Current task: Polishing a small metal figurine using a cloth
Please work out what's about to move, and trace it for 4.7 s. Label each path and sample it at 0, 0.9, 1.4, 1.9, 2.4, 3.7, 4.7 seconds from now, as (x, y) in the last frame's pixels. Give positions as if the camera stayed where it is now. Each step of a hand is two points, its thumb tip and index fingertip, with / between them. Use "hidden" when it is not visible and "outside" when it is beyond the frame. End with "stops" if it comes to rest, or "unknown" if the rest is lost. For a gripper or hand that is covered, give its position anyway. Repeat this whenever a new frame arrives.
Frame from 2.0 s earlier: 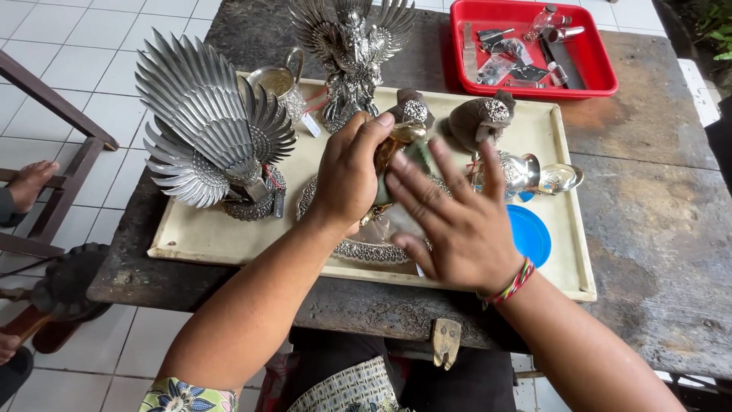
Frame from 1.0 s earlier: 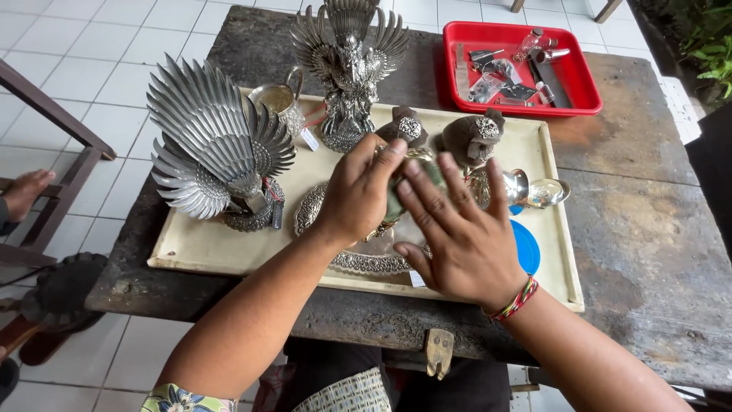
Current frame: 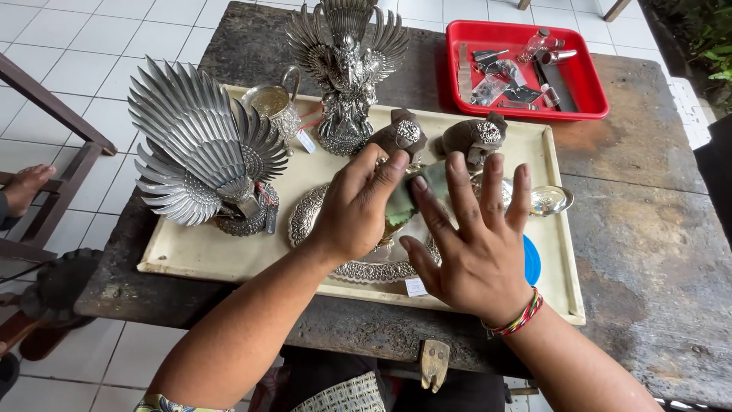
small gold metal figurine: (391, 204) (392, 213) (388, 189) (391, 191) (387, 188) (390, 200) (392, 210)
green polishing cloth: (414, 192) (408, 193) (390, 200) (400, 203) (410, 205) (390, 208) (407, 188)
left hand: (399, 156)/(396, 183) (398, 153)/(390, 187) (377, 142)/(380, 178) (381, 147)/(396, 179) (370, 143)/(375, 179) (378, 145)/(406, 171) (387, 150)/(385, 184)
right hand: (401, 241)/(413, 181) (398, 228)/(416, 172) (380, 253)/(393, 194) (377, 265)/(380, 213) (379, 267)/(379, 212) (388, 273)/(391, 204) (399, 242)/(403, 176)

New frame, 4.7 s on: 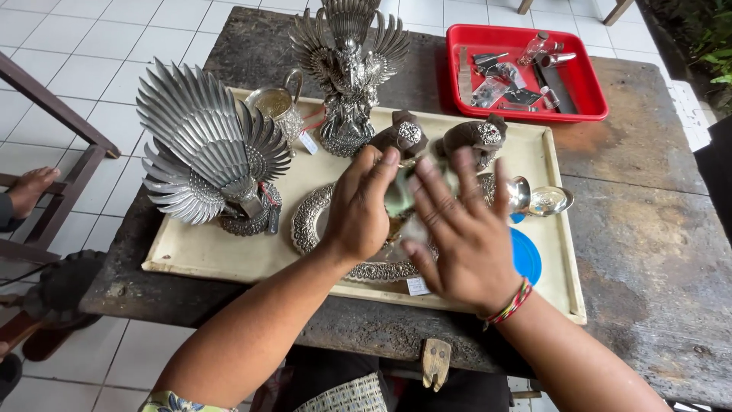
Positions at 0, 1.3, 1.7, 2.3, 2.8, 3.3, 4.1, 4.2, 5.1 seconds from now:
small gold metal figurine: (395, 212) (390, 213) (390, 196) (388, 192) (390, 206) (391, 192) stops
green polishing cloth: (409, 190) (407, 184) (392, 203) (403, 195) (405, 195) (406, 192) (410, 188) (409, 181) (412, 182)
left hand: (390, 152)/(388, 186) (384, 144)/(404, 171) (380, 143)/(390, 178) (380, 141)/(390, 176) (388, 145)/(415, 164) (383, 139)/(388, 178) (384, 143)/(396, 177) (383, 141)/(410, 161) (387, 144)/(403, 183)
right hand: (402, 243)/(406, 178) (401, 242)/(412, 178) (387, 263)/(394, 198) (406, 233)/(403, 195) (405, 230)/(405, 202) (401, 233)/(410, 192) (386, 246)/(398, 188) (383, 248)/(402, 183) (393, 255)/(401, 188)

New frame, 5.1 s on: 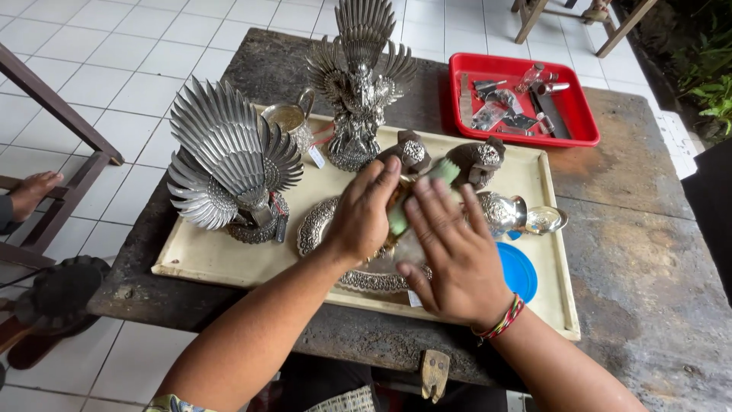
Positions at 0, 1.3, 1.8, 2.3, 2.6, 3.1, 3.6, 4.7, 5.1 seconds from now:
small gold metal figurine: (396, 206) (389, 201) (392, 211) (396, 221) (394, 210) (395, 213) (400, 216) (394, 206) (401, 217)
green polishing cloth: (416, 197) (401, 209) (411, 201) (419, 191) (410, 206) (413, 201) (425, 196) (413, 204) (422, 198)
left hand: (394, 161)/(408, 198) (385, 151)/(410, 174) (395, 159)/(404, 192) (397, 157)/(412, 190) (392, 157)/(383, 195) (394, 158)/(402, 192) (400, 165)/(413, 191) (390, 154)/(418, 175) (400, 165)/(414, 191)
right hand: (396, 266)/(405, 203) (388, 278)/(386, 216) (396, 271)/(393, 211) (407, 251)/(416, 188) (396, 271)/(396, 213) (400, 269)/(399, 210) (400, 268)/(408, 211) (396, 272)/(400, 212) (402, 258)/(412, 197)

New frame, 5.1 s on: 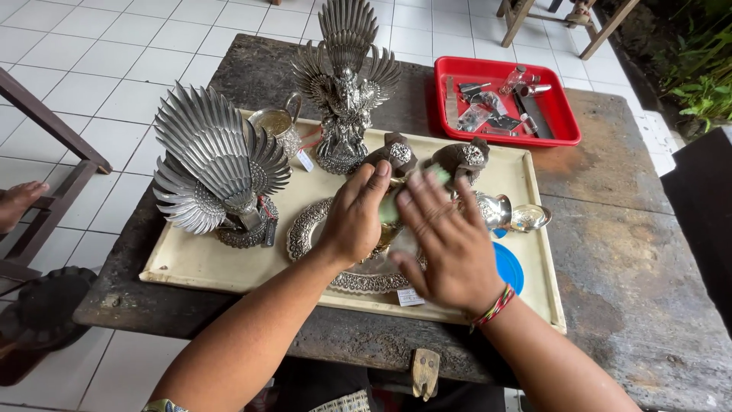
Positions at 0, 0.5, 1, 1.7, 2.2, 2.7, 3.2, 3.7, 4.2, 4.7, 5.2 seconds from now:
small gold metal figurine: (387, 215) (380, 202) (379, 204) (385, 216) (384, 204) (382, 203) (385, 211) (383, 212) (378, 202) (381, 213) (384, 218)
left hand: (384, 164)/(399, 189) (374, 157)/(392, 183) (376, 154)/(377, 189) (382, 159)/(389, 197) (380, 155)/(388, 191) (382, 148)/(391, 188) (395, 146)/(402, 192) (388, 145)/(402, 186) (379, 147)/(386, 187) (384, 155)/(391, 191) (390, 155)/(395, 193)
right hand: (388, 256)/(396, 195) (380, 270)/(381, 213) (378, 263)/(376, 213) (390, 250)/(398, 193) (383, 269)/(386, 220) (374, 276)/(375, 223) (384, 259)/(397, 194) (385, 252)/(392, 192) (376, 273)/(372, 218) (396, 250)/(388, 200) (410, 235)/(398, 184)

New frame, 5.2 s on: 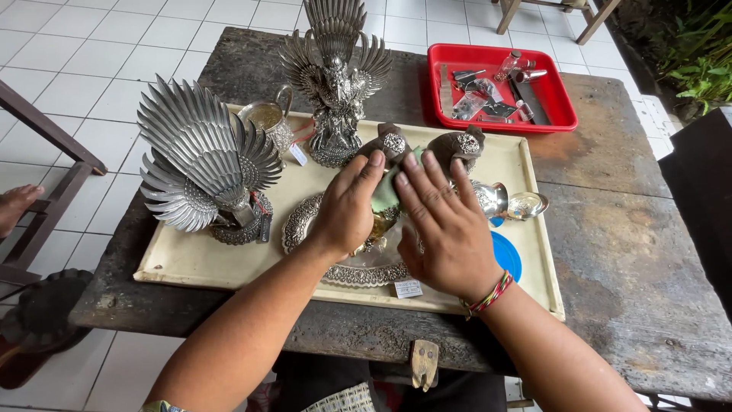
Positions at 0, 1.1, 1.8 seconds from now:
small gold metal figurine: (379, 211) (371, 196) (370, 203)
green polishing cloth: (393, 184) (385, 195) (386, 201)
left hand: (382, 146)/(389, 184) (368, 141)/(371, 182) (368, 153)/(390, 179)
right hand: (406, 226)/(392, 175) (413, 226)/(381, 184) (406, 236)/(384, 191)

